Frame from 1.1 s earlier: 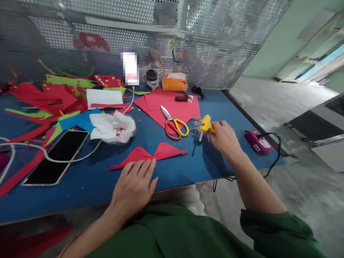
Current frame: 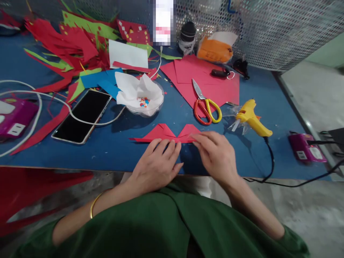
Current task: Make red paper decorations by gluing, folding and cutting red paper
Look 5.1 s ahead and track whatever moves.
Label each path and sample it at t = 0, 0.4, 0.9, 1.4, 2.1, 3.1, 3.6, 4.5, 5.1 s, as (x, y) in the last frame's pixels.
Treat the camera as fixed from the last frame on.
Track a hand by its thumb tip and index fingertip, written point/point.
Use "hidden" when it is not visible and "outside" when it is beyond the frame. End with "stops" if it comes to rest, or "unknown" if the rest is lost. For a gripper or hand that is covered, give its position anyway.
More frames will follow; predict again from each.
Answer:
left hand: (181, 161)/(181, 144) (182, 163)/(180, 144) (182, 162)/(180, 144) (178, 162)/(178, 143) (173, 162)/(171, 145) (188, 108)/(202, 52) (210, 98)/(223, 119) (194, 136)/(199, 125) (184, 149)/(184, 142)
right hand: (194, 143)/(187, 138) (189, 133)/(189, 138) (243, 114)/(251, 94) (178, 161)/(179, 143) (172, 165)/(176, 142) (218, 156)/(215, 151) (189, 122)/(180, 100) (257, 129)/(256, 119) (196, 131)/(192, 130)

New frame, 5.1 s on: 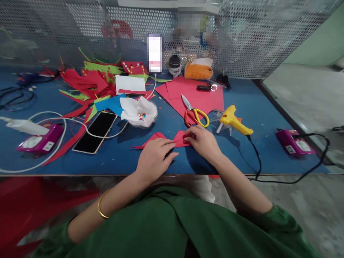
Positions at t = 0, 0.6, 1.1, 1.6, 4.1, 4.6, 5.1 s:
left hand: (176, 151)/(176, 145) (178, 160)/(175, 148) (177, 159)/(175, 148) (170, 152)/(172, 146) unknown
right hand: (188, 136)/(185, 136) (194, 84)/(191, 92) (195, 99)/(191, 91) (184, 147)/(185, 152) unknown

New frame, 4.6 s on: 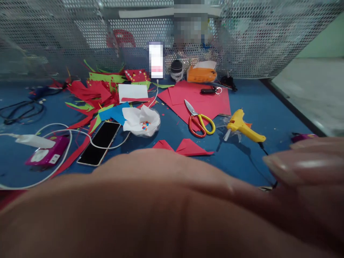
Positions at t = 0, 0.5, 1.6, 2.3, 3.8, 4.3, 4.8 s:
yellow hot glue gun: (242, 125) (242, 125) (297, 129) (230, 176) (219, 176) stops
folded red paper with two peaks: (176, 149) (176, 149) (165, 148) (167, 153) stops

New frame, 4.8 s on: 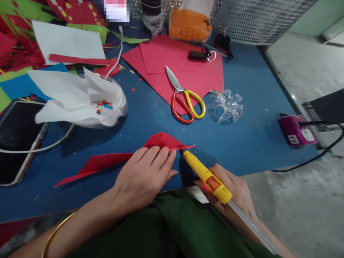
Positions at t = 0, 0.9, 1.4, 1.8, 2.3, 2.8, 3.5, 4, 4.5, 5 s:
yellow hot glue gun: (207, 176) (218, 178) (225, 175) (247, 108) (236, 102) (240, 109) stops
folded red paper with two peaks: (137, 155) (137, 154) (135, 153) (134, 152) (130, 151) (134, 149) (136, 152) (136, 153) (135, 154) (133, 157)
left hand: (176, 167)/(175, 152) (175, 167)/(174, 152) (174, 166)/(174, 152) (160, 159)/(171, 150) (165, 149)/(167, 151) (169, 149)/(169, 149) (170, 156)/(172, 150) (176, 172)/(173, 149) stops
right hand: (198, 181)/(207, 182) (206, 182)/(217, 187) (213, 177)/(220, 180) (246, 122)/(246, 111) (242, 112)/(241, 101) (186, 146)/(185, 144) (186, 143)/(184, 142) (175, 180)/(175, 151) (175, 180)/(179, 148) (171, 193)/(178, 151)

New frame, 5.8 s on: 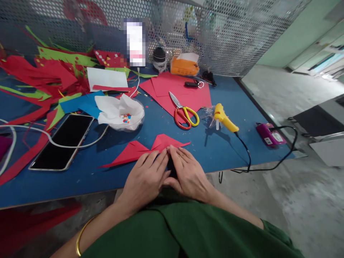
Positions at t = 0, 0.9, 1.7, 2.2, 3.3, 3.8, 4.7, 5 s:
yellow hot glue gun: (223, 118) (223, 118) (223, 115) (246, 120) (175, 168) (173, 182) (169, 181) (169, 181)
folded red paper with two peaks: (150, 150) (151, 149) (167, 141) (168, 144) (169, 150) (169, 151) (167, 152) (167, 153)
left hand: (169, 168)/(169, 153) (130, 161)/(134, 157) (144, 157)/(144, 156) (142, 156)/(144, 156) (137, 173)/(141, 169) (141, 178)/(142, 169) stops
right hand: (163, 180)/(170, 147) (177, 149)/(171, 148) (222, 126)/(225, 117) (229, 128)/(232, 124) (171, 175)/(165, 165) (165, 189)/(169, 184) (158, 187)/(172, 186) (158, 188)/(172, 186)

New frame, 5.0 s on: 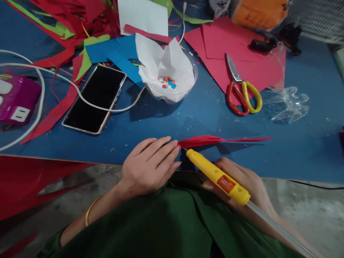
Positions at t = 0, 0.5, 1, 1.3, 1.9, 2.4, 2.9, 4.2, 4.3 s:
yellow hot glue gun: (218, 176) (219, 177) (221, 177) (226, 178) (224, 177) (218, 176) (234, 177) (229, 178) (236, 180)
left hand: (178, 160)/(181, 150) (178, 160)/(181, 150) (178, 160)/(181, 149) (178, 159)/(180, 150) (174, 150)/(179, 150) stops
right hand: (202, 180)/(214, 179) (202, 182)/(216, 181) (205, 182)/(223, 183) (208, 180)/(224, 182) (207, 181)/(222, 183) (202, 182)/(220, 184) (214, 178)/(229, 184) (211, 179)/(228, 185) (216, 180)/(229, 184)

